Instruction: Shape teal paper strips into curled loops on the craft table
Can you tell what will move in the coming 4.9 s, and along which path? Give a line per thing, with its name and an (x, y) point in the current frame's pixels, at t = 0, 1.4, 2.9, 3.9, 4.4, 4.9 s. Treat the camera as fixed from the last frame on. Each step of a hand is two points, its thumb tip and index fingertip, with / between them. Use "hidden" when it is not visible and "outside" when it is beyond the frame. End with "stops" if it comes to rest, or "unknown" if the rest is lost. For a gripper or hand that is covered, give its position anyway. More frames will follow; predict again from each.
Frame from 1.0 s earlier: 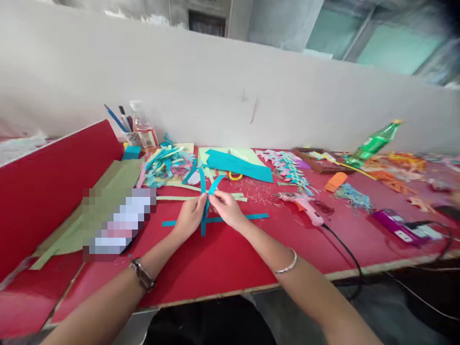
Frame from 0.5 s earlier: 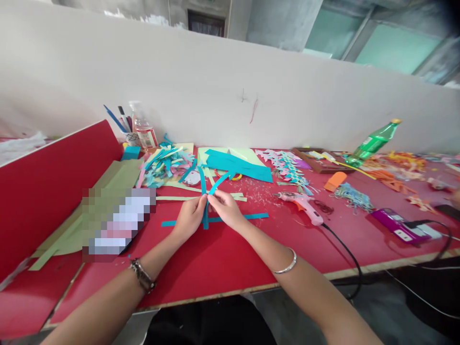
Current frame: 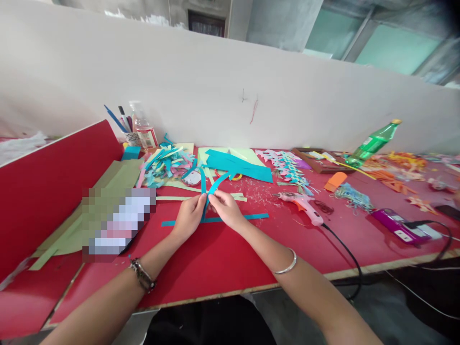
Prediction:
teal paper strip: (204, 190) (195, 184) (232, 208) (224, 190) (213, 202) (211, 195)
teal paper strip: (213, 189) (218, 187) (262, 191) stops
left hand: (206, 195)/(205, 210) (199, 191)/(199, 205) (225, 228)/(225, 231) (207, 198)/(206, 209) (211, 209)/(208, 215) (206, 197)/(205, 189)
right hand: (209, 195)/(214, 206) (212, 195)/(218, 207) (218, 192)/(211, 190) (240, 178)/(239, 178) (215, 207)/(204, 196) (215, 198)/(212, 201)

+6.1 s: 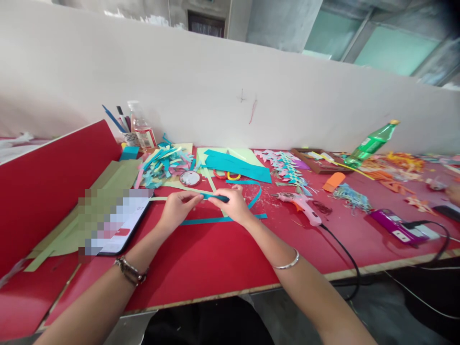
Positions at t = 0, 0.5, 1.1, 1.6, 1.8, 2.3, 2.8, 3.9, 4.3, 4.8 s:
teal paper strip: (210, 196) (207, 190) (207, 183) (205, 187) (206, 193) (210, 200) (207, 193) (214, 185) (215, 185) (208, 200)
teal paper strip: (259, 192) (259, 192) (259, 192) (259, 192) (259, 192) (259, 192) (259, 192) (259, 192) (259, 192) (271, 192)
left hand: (204, 196)/(203, 201) (195, 190)/(196, 197) (184, 184)/(185, 192) (183, 188)/(177, 179) (203, 197)/(202, 180) (204, 203)/(205, 205) (197, 193)/(197, 199) (191, 189)/(191, 193) (192, 189)/(192, 194) (188, 197)/(185, 188)
right hand: (210, 198)/(209, 200) (219, 191)/(218, 194) (231, 181)/(229, 187) (226, 186)/(225, 191) (220, 191)/(220, 196) (217, 194)/(213, 183) (219, 194)/(217, 196) (239, 180)/(237, 183) (238, 179)/(238, 186) (250, 187)/(245, 185)

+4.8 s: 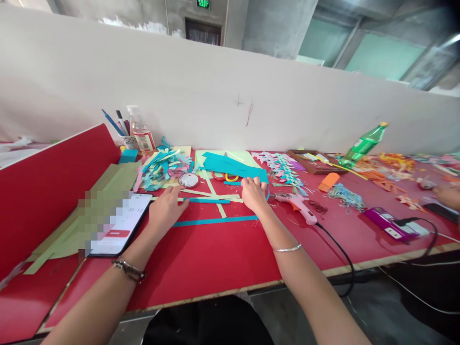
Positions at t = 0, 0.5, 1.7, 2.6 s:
teal paper strip: (267, 193) (263, 186) (212, 198) (216, 204)
left hand: (187, 199)/(184, 189) (189, 198)/(188, 191) (213, 207)/(213, 192) (209, 201)/(211, 211)
right hand: (248, 188)/(243, 186) (250, 187)/(244, 184) (211, 173)/(203, 164) (228, 194)/(212, 192)

